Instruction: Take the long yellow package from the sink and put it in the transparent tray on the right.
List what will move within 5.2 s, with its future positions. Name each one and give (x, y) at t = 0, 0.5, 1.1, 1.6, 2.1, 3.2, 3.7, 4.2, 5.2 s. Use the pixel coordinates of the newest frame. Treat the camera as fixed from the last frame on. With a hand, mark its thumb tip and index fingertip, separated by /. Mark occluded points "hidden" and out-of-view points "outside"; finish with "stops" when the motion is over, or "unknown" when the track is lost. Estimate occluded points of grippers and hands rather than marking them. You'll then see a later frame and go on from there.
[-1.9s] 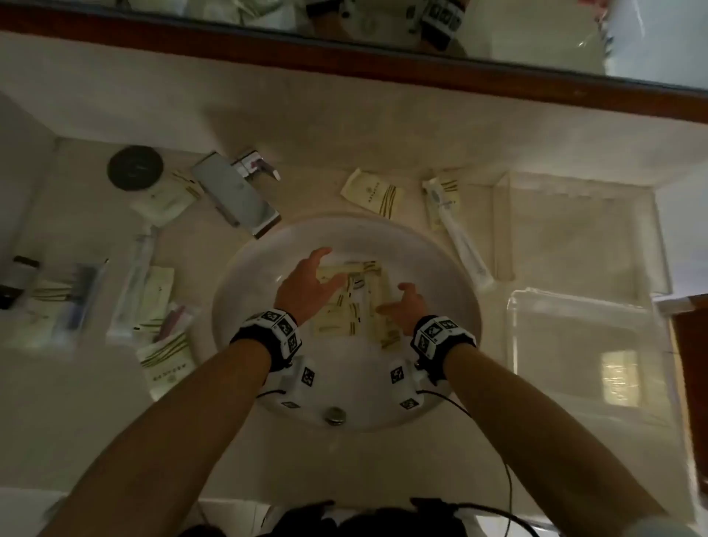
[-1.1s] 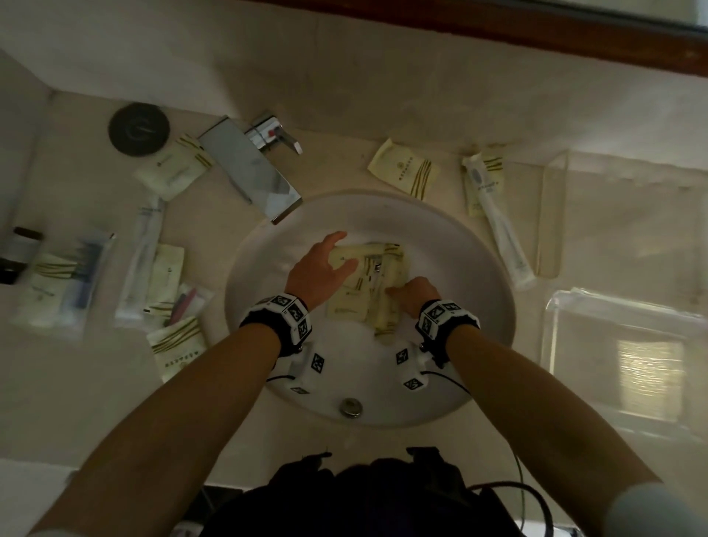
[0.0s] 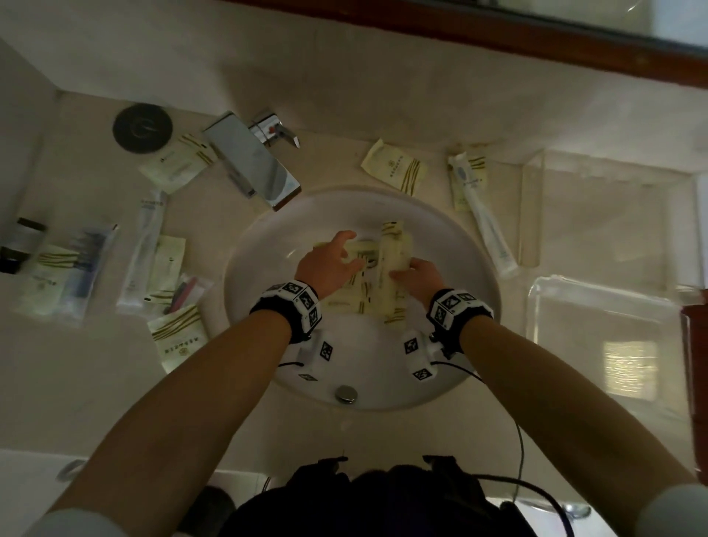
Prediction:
long yellow package: (388, 266) (383, 265) (390, 258) (409, 254) (479, 281) (541, 289) (545, 284) (556, 292) (587, 319)
long yellow package: (399, 279) (400, 281) (421, 277) (455, 275) (554, 298) (577, 317) (579, 313) (583, 338) (583, 338)
left hand: (364, 257)/(354, 235) (385, 260)/(378, 265) (387, 256)/(384, 252) (407, 253)/(404, 248) (479, 279)/(478, 273) (547, 289)/(545, 285) (550, 285)/(549, 280) (563, 289)/(565, 284) (583, 347)/(592, 320)
right hand: (391, 270)/(391, 266) (390, 274)/(388, 270) (417, 270)/(409, 270) (451, 266)/(443, 272) (551, 292)/(540, 293) (595, 320)/(572, 297) (596, 326)/(587, 300) (591, 321)/(596, 294) (627, 345)/(624, 352)

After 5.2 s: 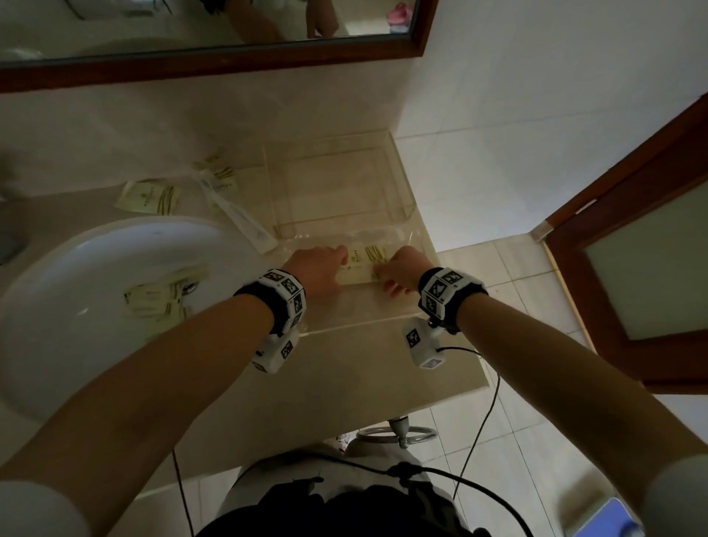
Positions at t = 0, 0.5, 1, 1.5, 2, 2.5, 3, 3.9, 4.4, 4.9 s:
long yellow package: (345, 260) (346, 262) (342, 259) (325, 259) stops
narrow long yellow package: (175, 279) (175, 279) (175, 279) (175, 279) (175, 279) (175, 279) (175, 279) (168, 289) (158, 289) (132, 271)
left hand: (338, 283)/(343, 259) (337, 283)/(341, 267) (339, 272)/(334, 252) (248, 237)/(236, 217) (115, 259)/(101, 239) (90, 280)/(79, 262) (89, 283)/(81, 269) (94, 291)/(87, 279) (95, 289)/(89, 277) (98, 283)/(85, 260)
right hand: (375, 268)/(383, 276) (374, 271)/(390, 277) (370, 258)/(390, 257) (284, 225)/(300, 208) (176, 250)/(198, 228) (143, 272)/(166, 251) (167, 280)/(188, 260) (190, 287)/(203, 278) (185, 293)/(195, 292) (172, 267)/(177, 259)

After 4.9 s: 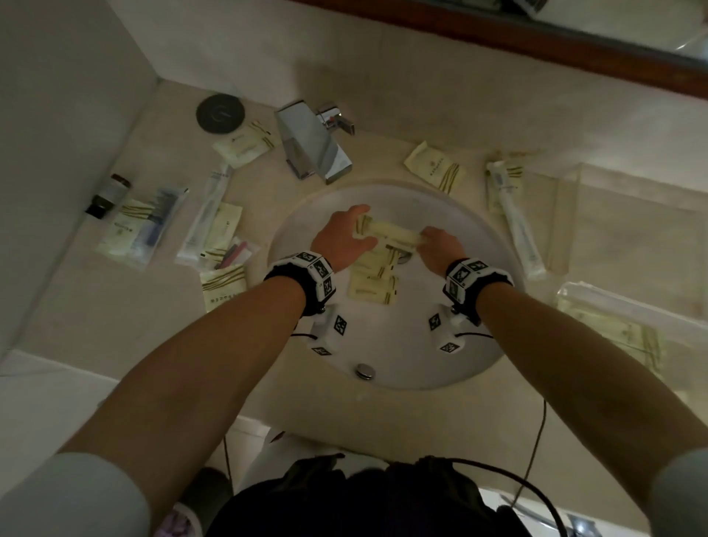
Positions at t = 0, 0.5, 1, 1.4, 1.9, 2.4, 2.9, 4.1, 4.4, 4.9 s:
narrow long yellow package: (391, 233) (389, 257) (359, 234) (353, 231) (351, 233) (348, 233) (363, 238) (501, 250) (559, 267) (633, 321)
square yellow package: (374, 261) (374, 261) (374, 261) (371, 261) (371, 271) (374, 277) (386, 278) (519, 286) (593, 313) (699, 369)
left hand: (377, 238)/(367, 208) (368, 257)/(370, 248) (340, 242)/(342, 239) (334, 241)/(336, 237) (333, 242)/(335, 236) (331, 243)/(334, 240) (345, 251)/(347, 246) (465, 261)/(464, 258) (518, 273)/(518, 272) (592, 313)/(593, 304)
right hand: (423, 245)/(421, 235) (412, 263)/(410, 258) (385, 267)/(395, 247) (373, 274)/(384, 245) (375, 288)/(381, 263) (389, 277)/(390, 279) (393, 272)/(401, 276) (521, 283)/(521, 277) (596, 304)/(596, 302) outside/(694, 342)

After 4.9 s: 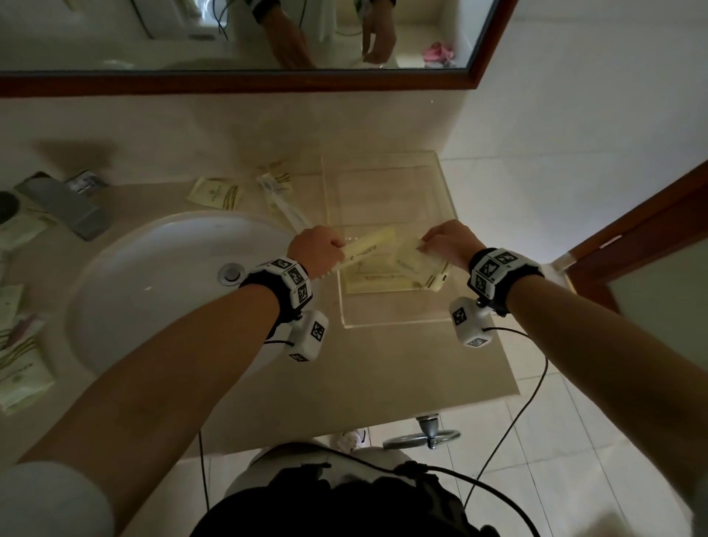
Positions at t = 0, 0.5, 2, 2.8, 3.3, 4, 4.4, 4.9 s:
narrow long yellow package: (365, 247) (393, 283) (393, 299) stops
square yellow package: (421, 262) (452, 268) (379, 258) (368, 253) (367, 255) (377, 274) stops
left hand: (342, 254)/(347, 247) (375, 280)/(379, 278) (363, 256)/(361, 257) (354, 250)/(357, 251) (353, 252)/(352, 254) (362, 266)/(360, 267) (358, 262)/(360, 260) (368, 258)/(366, 256)
right hand: (422, 247)/(419, 247) (456, 254)/(452, 255) (416, 279)/(412, 267) (409, 293)/(404, 289) (403, 291)/(400, 290) (387, 265)/(388, 256) (388, 269)/(388, 268) (384, 257)/(380, 258)

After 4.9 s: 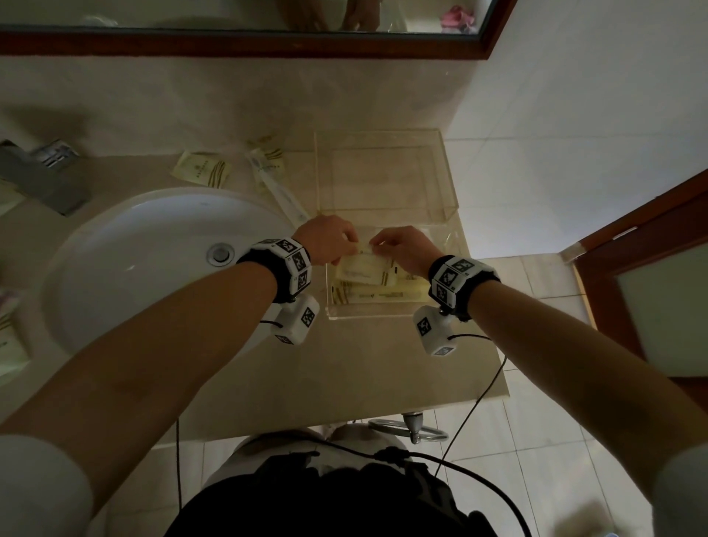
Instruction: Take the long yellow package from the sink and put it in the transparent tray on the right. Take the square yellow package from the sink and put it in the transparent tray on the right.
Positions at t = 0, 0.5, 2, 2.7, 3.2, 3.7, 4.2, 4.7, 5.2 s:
square yellow package: hidden hidden hidden (172, 292) (187, 291) (195, 298) (176, 267) (187, 237) (166, 215)
left hand: (357, 246)/(355, 244) (349, 233)/(345, 235) (209, 217)/(199, 205) (150, 243)/(144, 231) (153, 250)/(150, 239) (147, 253)/(144, 244) (166, 255)/(160, 241) (192, 244)/(197, 247) (173, 220)/(172, 226)
right hand: (374, 246)/(370, 247) (388, 256)/(388, 261) (248, 217)/(267, 190) (180, 250)/(204, 239) (184, 281)/(211, 282) (197, 296)/(221, 289) (192, 273)/(196, 270) (203, 241)/(209, 242) (202, 192)/(209, 191)

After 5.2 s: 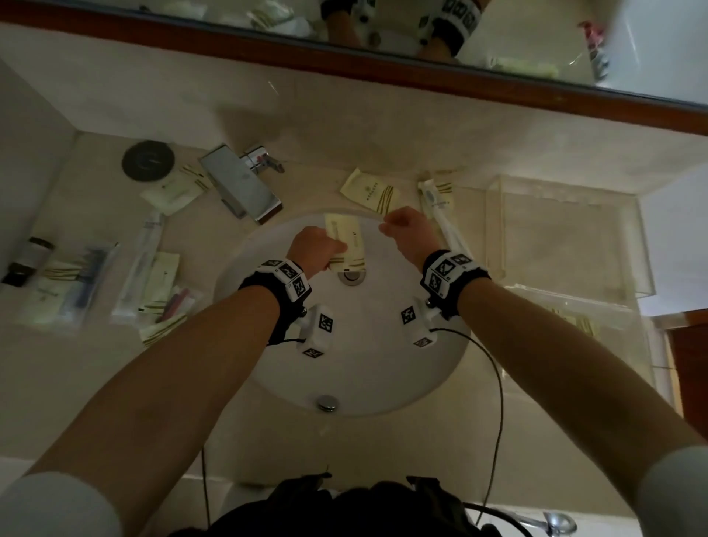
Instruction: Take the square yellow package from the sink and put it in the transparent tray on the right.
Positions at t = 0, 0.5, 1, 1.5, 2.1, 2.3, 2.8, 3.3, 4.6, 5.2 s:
square yellow package: (345, 242) (328, 238) (320, 239) (328, 246) (396, 262) (428, 271) (506, 299) (535, 295) (555, 315) (611, 351)
square yellow package: (370, 192) (367, 189) (365, 197) (373, 205) (433, 241) (469, 250) (569, 302) (548, 342) (526, 367) (526, 367)
left hand: (345, 246)/(339, 250) (328, 242)/(323, 247) (320, 243)/(318, 251) (327, 250)/(321, 255) (394, 267)/(390, 269) (420, 280)/(419, 270) (490, 308)/(488, 294) (515, 300)/(512, 287) (533, 322)/(530, 300) (575, 335)/(568, 317)
right hand: (382, 224)/(385, 221) (373, 229)/(376, 185) (374, 224)/(377, 198) (387, 217)/(386, 217) (440, 242)/(438, 256) (481, 253)/(472, 263) (580, 297)/(578, 289) (577, 332)/(563, 328) (563, 328)/(557, 314) (613, 353)/(610, 358)

